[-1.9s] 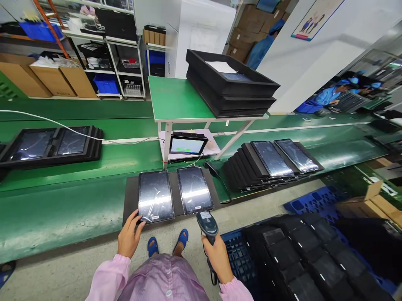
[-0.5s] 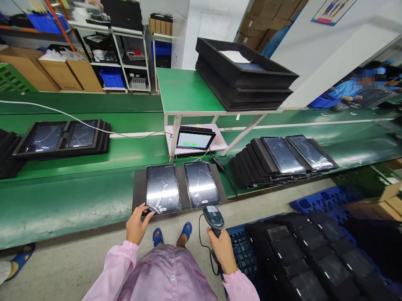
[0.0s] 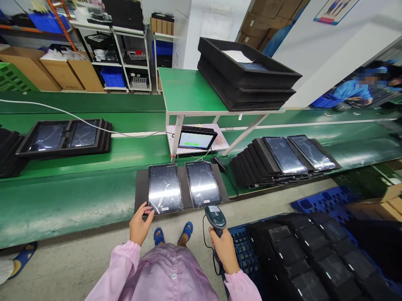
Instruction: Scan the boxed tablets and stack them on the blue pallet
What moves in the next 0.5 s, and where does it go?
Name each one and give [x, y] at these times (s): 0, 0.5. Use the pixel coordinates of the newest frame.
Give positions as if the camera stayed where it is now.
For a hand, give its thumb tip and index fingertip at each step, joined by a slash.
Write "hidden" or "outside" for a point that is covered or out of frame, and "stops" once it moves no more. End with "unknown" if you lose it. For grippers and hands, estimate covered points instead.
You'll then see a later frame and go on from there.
handheld barcode scanner: [215, 220] [174, 233]
right hand: [211, 226]/[212, 226] [168, 246]/[169, 245]

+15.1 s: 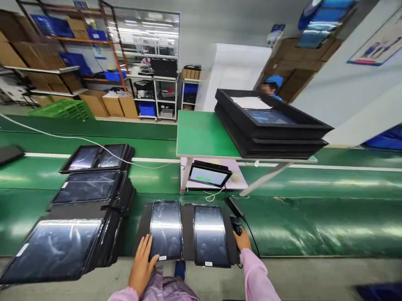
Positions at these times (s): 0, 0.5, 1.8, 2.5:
handheld barcode scanner: [236, 226] [248, 225] [210, 291] [168, 286]
left hand: [153, 252]/[151, 236] [156, 256]/[154, 236] [155, 251]/[157, 236] [145, 254]/[153, 242]
right hand: [234, 227]/[238, 229] [245, 231]/[247, 235] outside/[203, 295] outside/[164, 290]

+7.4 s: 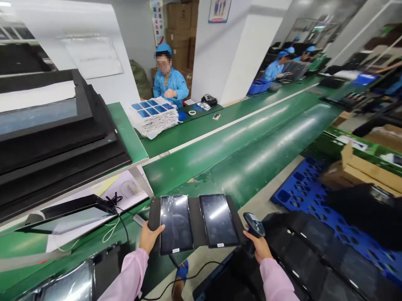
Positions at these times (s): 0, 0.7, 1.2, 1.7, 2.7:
black foam tray with two tablets: [197, 222] [215, 214] stops
left hand: [163, 224]/[152, 222] [182, 257]/[174, 250] outside outside outside

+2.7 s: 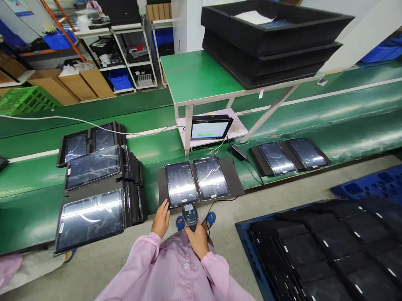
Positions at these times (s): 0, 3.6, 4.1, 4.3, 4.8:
handheld barcode scanner: [190, 217] hidden [217, 186] [212, 193] [228, 206]

